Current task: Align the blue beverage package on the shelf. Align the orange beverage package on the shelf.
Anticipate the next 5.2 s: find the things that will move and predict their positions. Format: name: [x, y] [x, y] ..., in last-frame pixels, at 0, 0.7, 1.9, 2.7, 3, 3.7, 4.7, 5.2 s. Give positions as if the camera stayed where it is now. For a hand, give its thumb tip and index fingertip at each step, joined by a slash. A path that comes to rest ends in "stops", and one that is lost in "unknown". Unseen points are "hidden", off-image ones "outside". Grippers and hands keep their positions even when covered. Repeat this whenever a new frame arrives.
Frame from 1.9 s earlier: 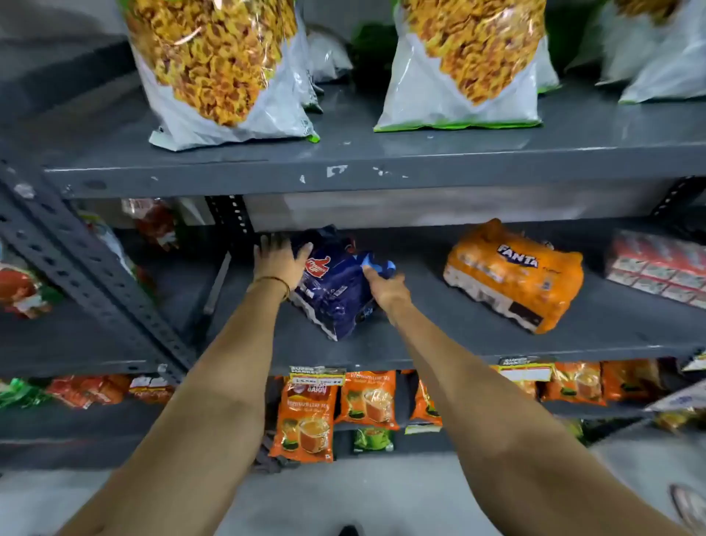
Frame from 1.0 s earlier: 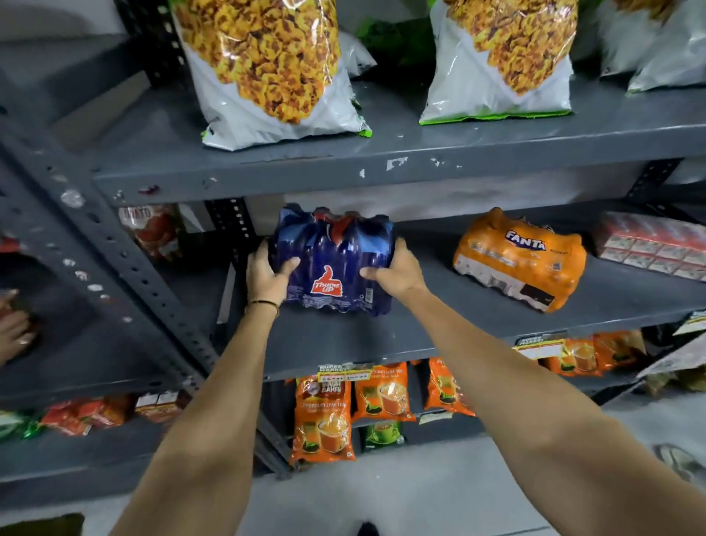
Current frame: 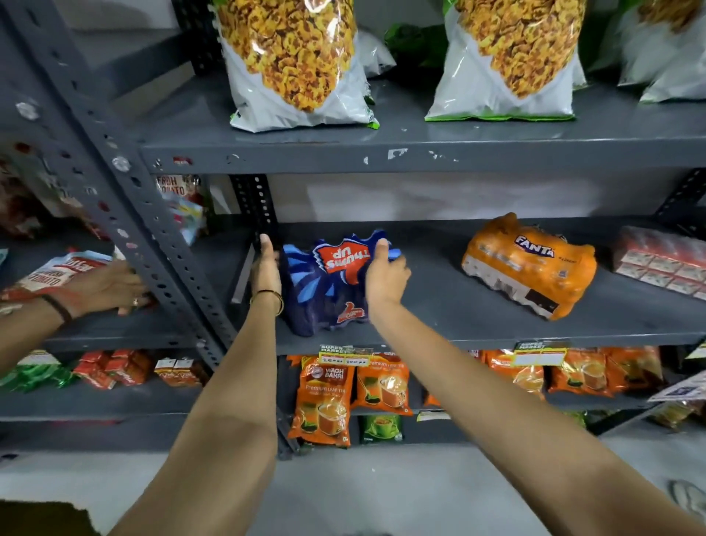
blue Thums Up bottle pack: [331, 283] [334, 288] [319, 289] [301, 293] stops
orange Fanta bottle pack: [529, 266] [529, 266] [529, 266] [528, 261] [516, 264] [517, 247] [506, 270] [504, 272]
left hand: [264, 235]/[288, 254] [285, 234]/[282, 241] [271, 255]/[257, 251] [443, 225]/[423, 211] [515, 220]/[495, 224] [498, 242]/[478, 223] [463, 220]/[470, 245] [508, 210]/[474, 204]
right hand: [386, 241]/[391, 255] [325, 235]/[355, 229] [357, 249]/[361, 262] [544, 241]/[555, 247] [583, 258]/[593, 272] [575, 268]/[591, 253] [605, 235]/[569, 251] [543, 258]/[548, 252]

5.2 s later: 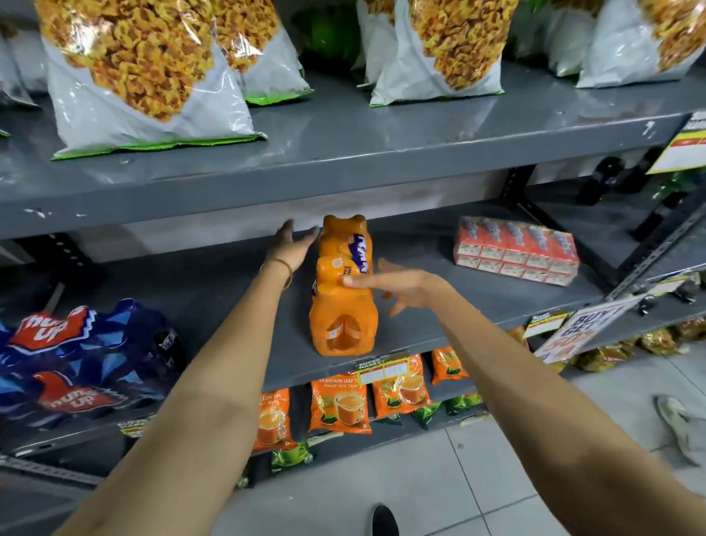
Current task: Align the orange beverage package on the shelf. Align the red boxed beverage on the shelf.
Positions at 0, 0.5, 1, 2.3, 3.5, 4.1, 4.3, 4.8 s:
orange Fanta bottle pack: [343, 286] [346, 289] [342, 294] [337, 308] stops
red juice carton pack: [515, 250] [515, 250] [515, 250] [504, 250] [503, 258] [509, 264] stops
left hand: [317, 225]/[292, 220] [318, 238]/[303, 209] [307, 265]/[286, 244] [482, 208]/[453, 205] [467, 238]/[463, 238] [501, 256]/[518, 279] [501, 245]/[512, 267] [502, 235]/[485, 223]
right hand: [344, 278]/[371, 263] [381, 268]/[405, 249] [388, 246]/[397, 257] [581, 224]/[572, 245] [586, 252]/[592, 245] [566, 215]/[540, 224] [550, 223]/[533, 233] [570, 272]/[556, 260]

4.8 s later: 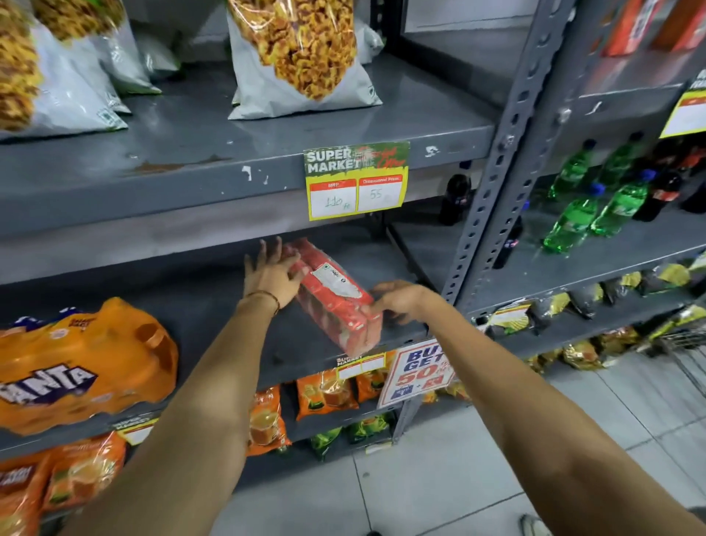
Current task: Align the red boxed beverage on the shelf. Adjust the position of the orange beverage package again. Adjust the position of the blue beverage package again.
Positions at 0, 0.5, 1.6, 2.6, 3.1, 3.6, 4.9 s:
orange Fanta bottle pack: [75, 367] [75, 367] [75, 367] [75, 367] [74, 367] [113, 360] [93, 366]
red juice carton pack: [334, 296] [322, 299] [351, 305] [391, 293] stops
left hand: [303, 269]/[297, 253] [260, 286]/[268, 295] [297, 321]/[294, 324] [42, 304]/[19, 282] outside [17, 337]/[28, 326] outside
right hand: [359, 312]/[366, 295] [383, 273]/[391, 285] [415, 288]/[409, 295] [221, 303]/[246, 282] [88, 322]/[142, 314] [138, 312]/[175, 309] outside

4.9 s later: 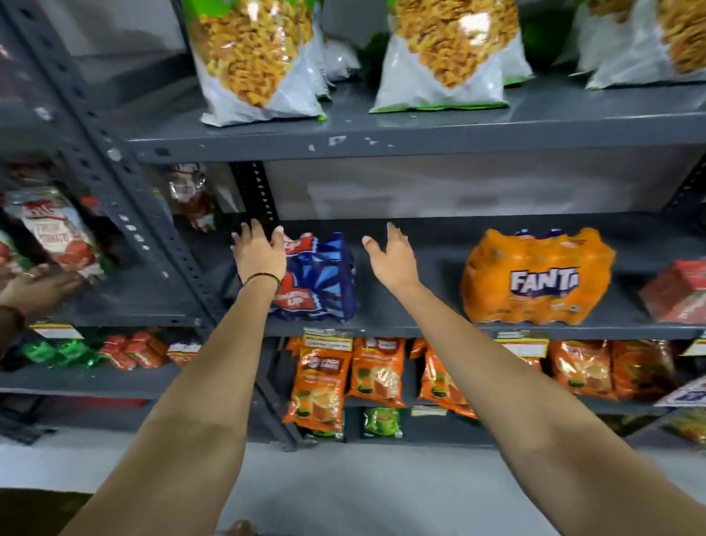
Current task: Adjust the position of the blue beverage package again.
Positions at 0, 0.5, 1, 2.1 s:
blue Thums Up bottle pack: [309, 276] [307, 278] [326, 280] [332, 279]
left hand: [275, 229]/[249, 221] [258, 247]/[250, 246] [276, 248]/[266, 245] [284, 247]/[273, 243]
right hand: [365, 237]/[390, 224] [333, 248]/[352, 240] [358, 250]/[365, 243] [364, 249]/[367, 246]

